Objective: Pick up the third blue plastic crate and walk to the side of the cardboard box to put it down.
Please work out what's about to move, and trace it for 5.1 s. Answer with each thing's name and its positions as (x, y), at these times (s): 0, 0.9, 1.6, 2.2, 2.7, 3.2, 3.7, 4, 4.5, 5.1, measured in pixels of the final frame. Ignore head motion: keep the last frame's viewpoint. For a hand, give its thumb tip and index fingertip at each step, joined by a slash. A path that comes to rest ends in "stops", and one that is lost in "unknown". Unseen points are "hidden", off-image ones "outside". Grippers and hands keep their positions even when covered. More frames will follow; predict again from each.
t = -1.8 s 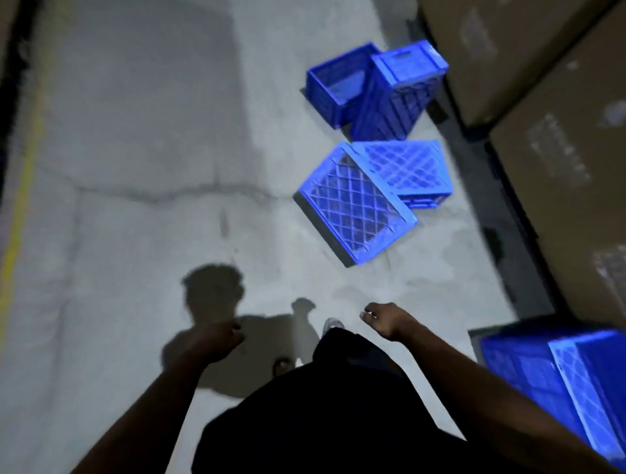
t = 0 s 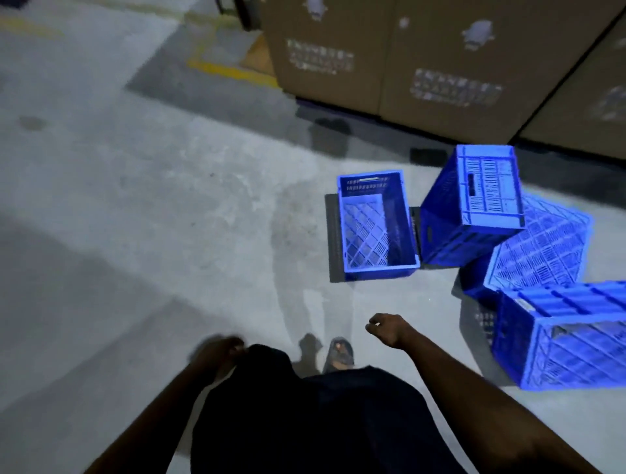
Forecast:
blue plastic crate: (377, 226) (377, 226) (372, 221) (370, 159) (339, 153) (356, 279) outside outside outside outside
left hand: (244, 361)/(240, 363) (322, 141)/(323, 142) (376, 178)/(375, 177) (392, 96)/(384, 110) (403, 81)/(381, 92) (486, 207)/(448, 200) outside outside outside outside
right hand: (368, 327)/(373, 326) (351, 236)/(355, 245) (392, 258)/(384, 267) (401, 216)/(376, 219) (335, 228)/(314, 226) (302, 420)/(276, 389) outside outside unknown

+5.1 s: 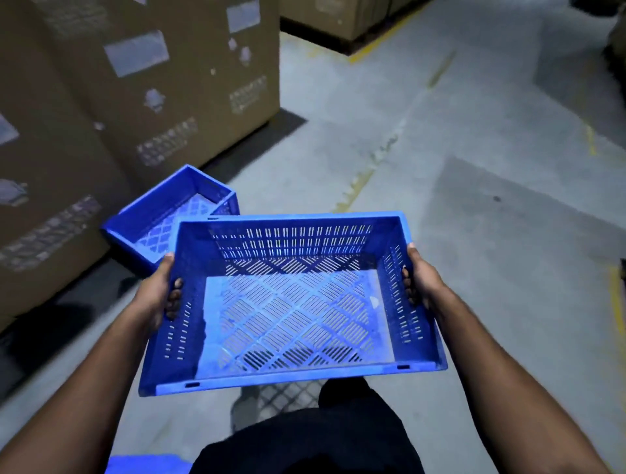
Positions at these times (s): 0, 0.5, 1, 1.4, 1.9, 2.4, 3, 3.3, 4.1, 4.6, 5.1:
blue plastic crate: (292, 305) (234, 179) (161, 158) (153, 174) (152, 171) (152, 176) (163, 176) (160, 179) (164, 178) stops
left hand: (173, 249)/(176, 284) (123, 172)/(142, 192) (68, 175)/(84, 182) (96, 204)/(77, 198) (114, 201)/(88, 203) (152, 212)/(113, 208) (153, 209)/(110, 209) (158, 213)/(114, 212) (166, 211)/(122, 214) (161, 214)/(117, 213) (162, 217)/(120, 215)
right hand: (407, 241)/(409, 273) (289, 115)/(298, 134) (201, 108)/(209, 122) (188, 136)/(186, 138) (188, 148)/(184, 134) (203, 172)/(197, 150) (209, 176)/(208, 153) (207, 173)/(203, 152) (209, 168)/(206, 148) (211, 174)/(209, 153) (213, 176)/(212, 155)

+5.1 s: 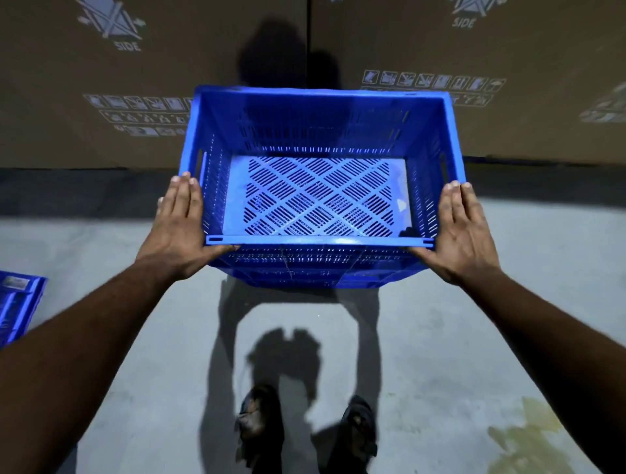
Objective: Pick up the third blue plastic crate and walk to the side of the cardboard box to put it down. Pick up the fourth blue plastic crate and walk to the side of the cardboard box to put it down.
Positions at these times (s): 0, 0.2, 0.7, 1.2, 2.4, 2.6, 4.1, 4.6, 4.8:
blue plastic crate: (320, 176) (322, 175) (320, 200) stops
left hand: (238, 243)/(193, 181) (238, 240)/(193, 178) (227, 345)/(201, 280) outside unknown
right hand: (403, 242)/(452, 193) (403, 243)/(453, 195) (427, 358)/(426, 285) outside unknown

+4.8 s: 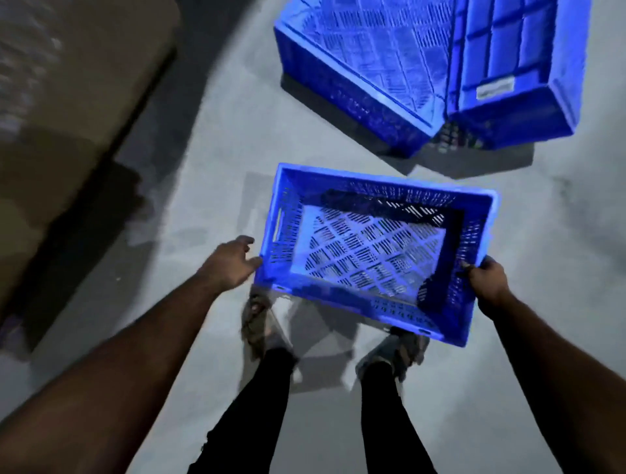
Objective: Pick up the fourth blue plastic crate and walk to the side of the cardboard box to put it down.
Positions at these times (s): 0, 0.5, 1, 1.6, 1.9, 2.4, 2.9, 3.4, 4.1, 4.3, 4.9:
blue plastic crate: (374, 252) (374, 256) (476, 326) outside outside outside hidden hidden hidden hidden outside
left hand: (261, 260)/(251, 243) (299, 213)/(307, 224) (212, 34)/(297, 237) unknown
right hand: (460, 266)/(462, 270) (485, 260)/(475, 269) outside unknown

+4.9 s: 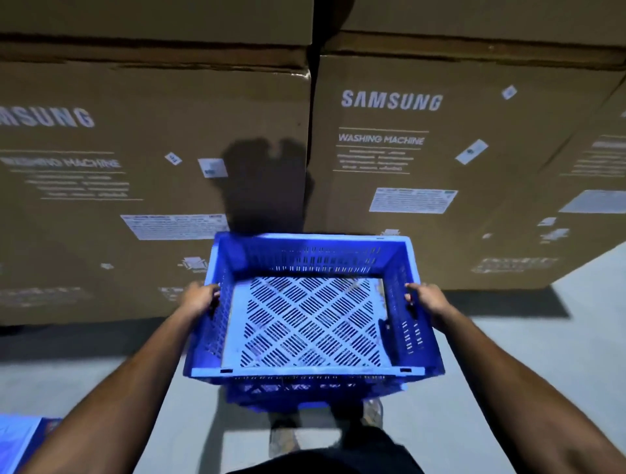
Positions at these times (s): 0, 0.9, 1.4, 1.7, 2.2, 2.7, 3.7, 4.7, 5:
blue plastic crate: (313, 309) (312, 310) (318, 309) (319, 315) (320, 318) (315, 319) (316, 324) (321, 321) (321, 327)
left hand: (215, 288)/(218, 294) (261, 367)/(233, 320) (266, 370)/(232, 323) (256, 376)/(228, 326) (254, 382)/(226, 333) (259, 388)/(228, 341) (256, 394)/(227, 348) (249, 380)/(229, 332) (257, 393)/(227, 341)
right hand: (407, 288)/(408, 293) (379, 368)/(400, 310) (381, 361)/(403, 320) (384, 370)/(407, 325) (387, 372)/(410, 329) (388, 364)/(407, 318) (386, 375)/(410, 329) (386, 387)/(413, 341) (389, 388)/(411, 339)

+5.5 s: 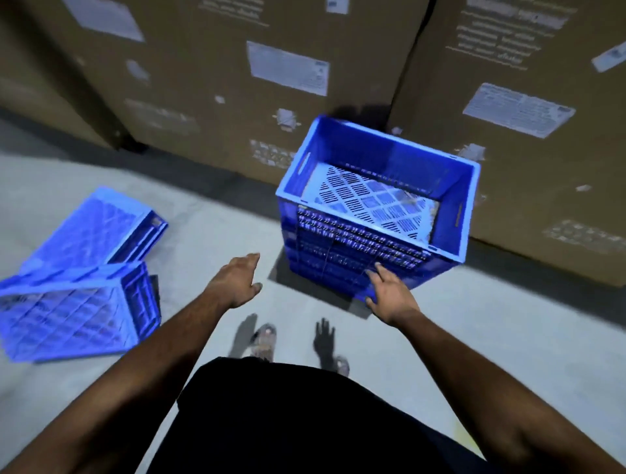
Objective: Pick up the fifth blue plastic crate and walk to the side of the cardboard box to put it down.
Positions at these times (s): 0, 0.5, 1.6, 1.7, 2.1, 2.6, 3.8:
blue plastic crate: (78, 313) (78, 313) (78, 313) (78, 313) (82, 302) (75, 333) (89, 351)
left hand: (259, 285)/(255, 253) (120, 434)/(116, 420) outside outside (11, 302)/(22, 282) outside (5, 391)/(14, 381)
right hand: (367, 300)/(371, 271) (226, 356)/(229, 336) outside outside (48, 302)/(60, 282) (32, 350)/(35, 346) (48, 374)/(54, 369)

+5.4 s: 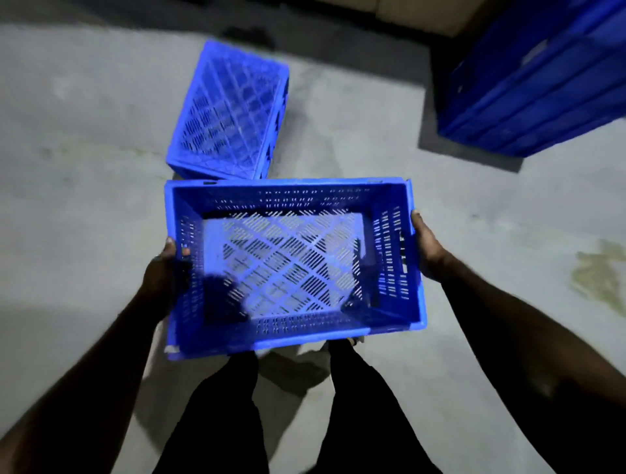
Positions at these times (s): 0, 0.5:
blue plastic crate: (295, 266) (394, 319)
left hand: (168, 237)/(191, 257) (281, 123)/(275, 193)
right hand: (419, 209)/(385, 222) outside/(568, 401)

